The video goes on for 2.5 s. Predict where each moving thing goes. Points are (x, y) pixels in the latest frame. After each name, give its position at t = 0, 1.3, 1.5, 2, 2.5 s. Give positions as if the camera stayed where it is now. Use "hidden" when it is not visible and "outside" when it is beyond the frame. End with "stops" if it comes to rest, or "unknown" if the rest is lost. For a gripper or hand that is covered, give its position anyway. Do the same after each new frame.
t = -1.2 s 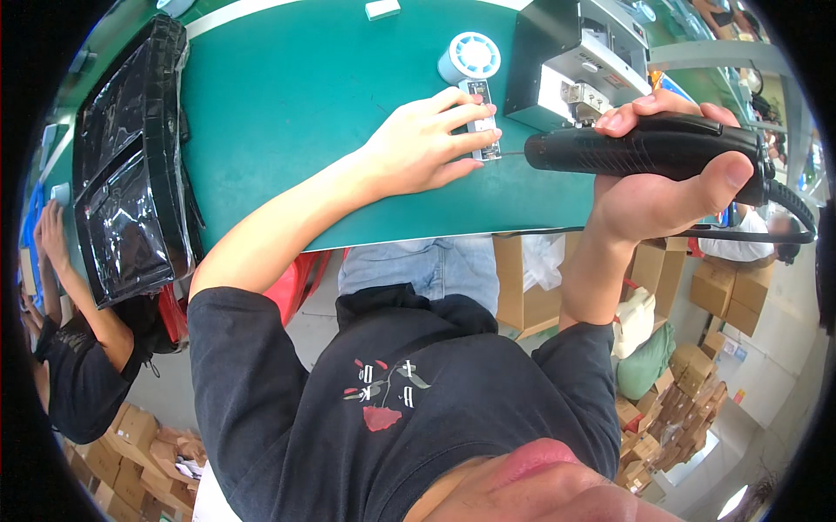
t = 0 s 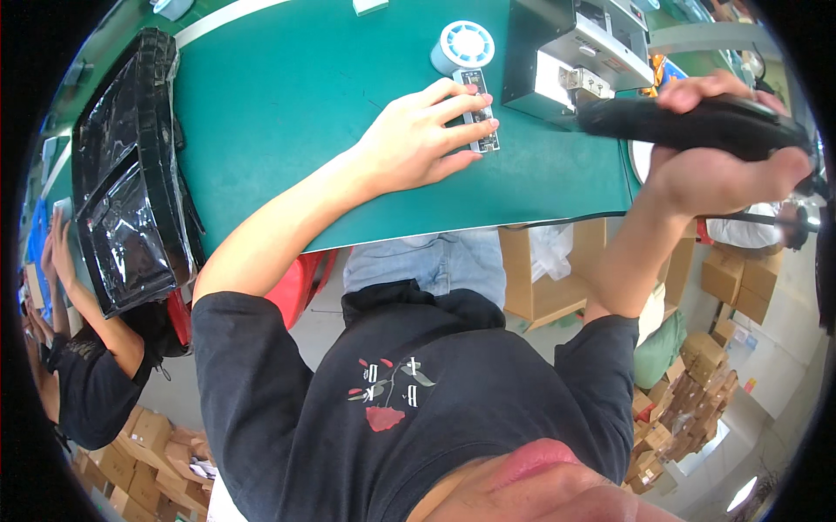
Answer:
black electric screwdriver: (692, 128) (660, 37) outside outside outside

